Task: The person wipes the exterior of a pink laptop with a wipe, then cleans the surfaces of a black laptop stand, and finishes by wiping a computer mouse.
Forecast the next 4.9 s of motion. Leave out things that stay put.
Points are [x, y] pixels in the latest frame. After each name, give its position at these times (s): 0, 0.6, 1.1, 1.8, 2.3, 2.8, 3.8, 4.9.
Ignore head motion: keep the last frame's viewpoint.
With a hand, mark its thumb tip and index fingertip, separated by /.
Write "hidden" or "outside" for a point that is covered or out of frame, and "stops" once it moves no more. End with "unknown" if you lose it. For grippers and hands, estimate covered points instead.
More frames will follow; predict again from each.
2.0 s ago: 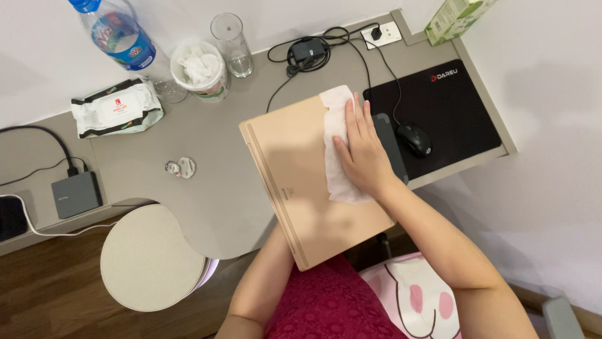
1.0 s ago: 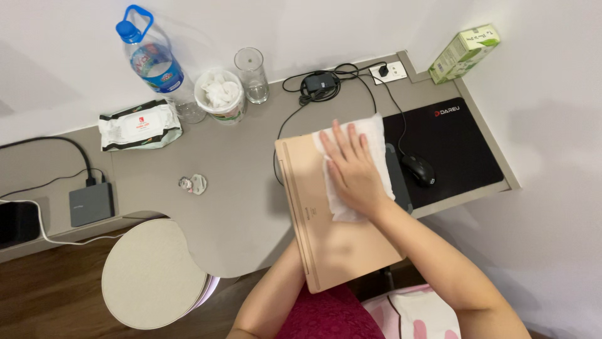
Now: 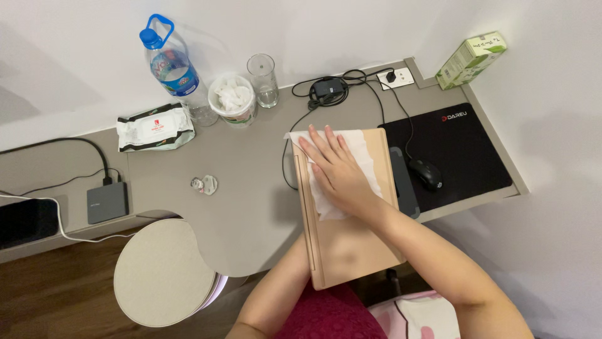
pink laptop: [348, 207] [342, 199] [343, 194] [356, 185] [357, 182] [356, 179] [365, 191] [339, 170]
white wet wipe: [339, 171] [355, 164] [370, 196] [388, 186] [390, 175] [380, 166] [333, 165] [366, 175]
left hand: [336, 180]/[342, 161] [338, 180]/[354, 170] [340, 177]/[355, 174] [318, 163]/[325, 157] [309, 167]/[334, 164] [305, 171]/[330, 166] [309, 175]/[336, 165] [292, 164]/[318, 159]
right hand: [317, 165]/[302, 139] [346, 167]/[349, 136] [368, 187]/[361, 180] [392, 170]/[388, 166] [397, 158]/[392, 150] [382, 171]/[377, 142] [333, 187]/[310, 169] [384, 186]/[351, 158]

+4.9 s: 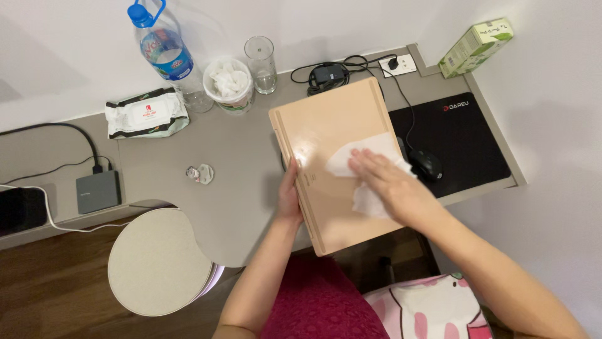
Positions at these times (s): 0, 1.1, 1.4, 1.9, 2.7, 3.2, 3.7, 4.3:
pink laptop: [340, 166] [330, 150] [342, 153] [333, 147] [352, 163] [351, 163] [328, 151] [349, 150]
white wet wipe: [369, 171] [373, 184] [336, 178] [338, 204] [382, 130] [380, 124] [393, 184] [412, 176]
left hand: [293, 160]/[319, 155] [286, 155]/[307, 144] [298, 161]/[316, 150] [291, 158]/[312, 150] [306, 166]/[328, 158] [302, 164]/[323, 155] [285, 161]/[303, 151] [271, 172]/[308, 153]
right hand: [387, 182]/[354, 154] [390, 205]/[361, 176] [336, 189]/[318, 159] [348, 231]/[321, 203] [396, 132]/[382, 105] [405, 145]/[384, 111] [399, 190]/[409, 167] [418, 174]/[413, 162]

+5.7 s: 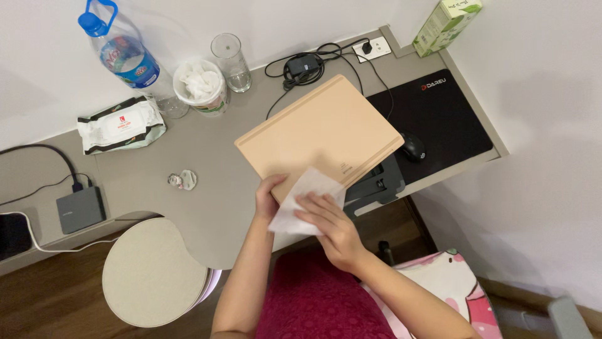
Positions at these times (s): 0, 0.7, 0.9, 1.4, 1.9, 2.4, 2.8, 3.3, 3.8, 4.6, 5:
pink laptop: [320, 146] [317, 145] [333, 155] [344, 177] [332, 173] [328, 144] [332, 160] [290, 176] [212, 224] [156, 285] [163, 268]
white wet wipe: [306, 202] [384, 169] [413, 130] [419, 128] [393, 132] hidden hidden hidden hidden [176, 241] [180, 235]
left hand: [279, 175]/[290, 169] [274, 174]/[286, 164] [273, 177]/[285, 167] [274, 176]/[291, 168] [271, 162]/[289, 158] [230, 164]/[265, 142] [269, 167]/[275, 159] [226, 192]/[230, 183] [154, 279]/[163, 266] outside/[125, 337] [121, 324]/[128, 319]
right hand: [321, 225]/[302, 207] [380, 178]/[380, 156] [390, 157]/[421, 124] [401, 165]/[412, 162] [388, 158]/[389, 156] [394, 134]/[403, 124] [388, 133]/[389, 135] [324, 139]/[335, 139] [212, 177]/[222, 167] [137, 258]/[149, 238] [149, 249]/[164, 239]

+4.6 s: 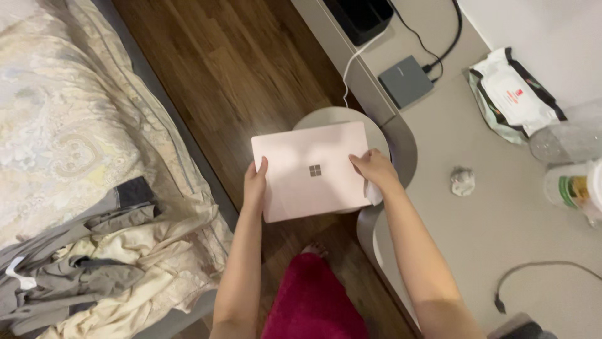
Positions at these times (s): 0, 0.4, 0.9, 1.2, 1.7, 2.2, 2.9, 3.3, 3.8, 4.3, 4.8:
pink laptop: [313, 170] [319, 163] [320, 160] [321, 159] [321, 159] [321, 161] [317, 185] stops
white wet wipe: [373, 193] [368, 185] [367, 179] [366, 177] [368, 178] [370, 179] [440, 284] outside outside outside outside
left hand: [265, 160]/[268, 158] [275, 148]/[274, 148] [284, 151]/[272, 144] [285, 151]/[272, 144] [285, 152]/[274, 143] [288, 153]/[270, 139] [420, 270]/[422, 260] outside outside outside outside
right hand: [352, 158]/[367, 160] [347, 155]/[357, 165] [351, 150]/[359, 155] [352, 152]/[360, 156] [356, 149]/[365, 154] [360, 149]/[372, 147] [482, 278]/[472, 254] outside outside outside outside

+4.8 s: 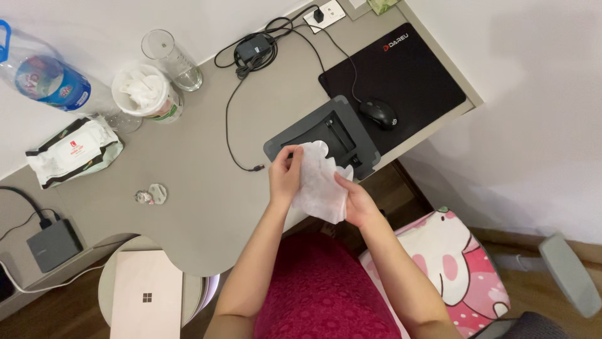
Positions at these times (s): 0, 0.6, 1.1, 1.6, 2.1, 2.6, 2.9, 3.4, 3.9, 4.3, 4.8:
white wet wipe: [321, 182] [366, 145] [353, 117] [319, 118] [317, 121] [288, 146] [281, 149] [282, 168] [290, 192] [295, 195] [274, 161]
left hand: [300, 150]/[303, 151] [301, 133]/[301, 126] [270, 153]/[266, 141] [248, 145]/[260, 143] [244, 147]/[257, 144] [241, 150]/[253, 146] [239, 153]/[246, 147] [239, 161]/[243, 156] [246, 170]/[255, 166] [245, 178]/[254, 172] [240, 180]/[249, 176]
right hand: [340, 172]/[325, 171] [382, 134]/[378, 130] [351, 129]/[353, 112] [309, 136]/[306, 113] [304, 140]/[303, 116] [278, 168]/[270, 146] [273, 171]/[265, 148] [271, 190]/[267, 164] [275, 212]/[276, 184] [282, 218]/[284, 190] [261, 177]/[264, 148]

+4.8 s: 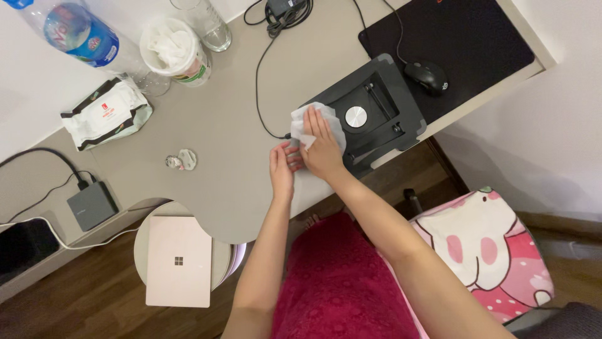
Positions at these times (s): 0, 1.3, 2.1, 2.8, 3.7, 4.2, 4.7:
white wet wipe: [317, 127] [346, 154] [341, 159] [358, 155] [376, 145] [397, 130] [404, 122]
left hand: [279, 147]/[288, 143] [288, 150]/[295, 145] [284, 152]/[291, 148] [289, 153]/[297, 147] [290, 149]/[299, 143] [304, 143]/[314, 138] [308, 148]/[296, 138]
right hand: [303, 144]/[308, 112] [322, 157]/[353, 149] [312, 173]/[334, 153] [336, 154]/[363, 153] [362, 137]/[388, 140] [387, 123]/[410, 132] [393, 116]/[419, 122]

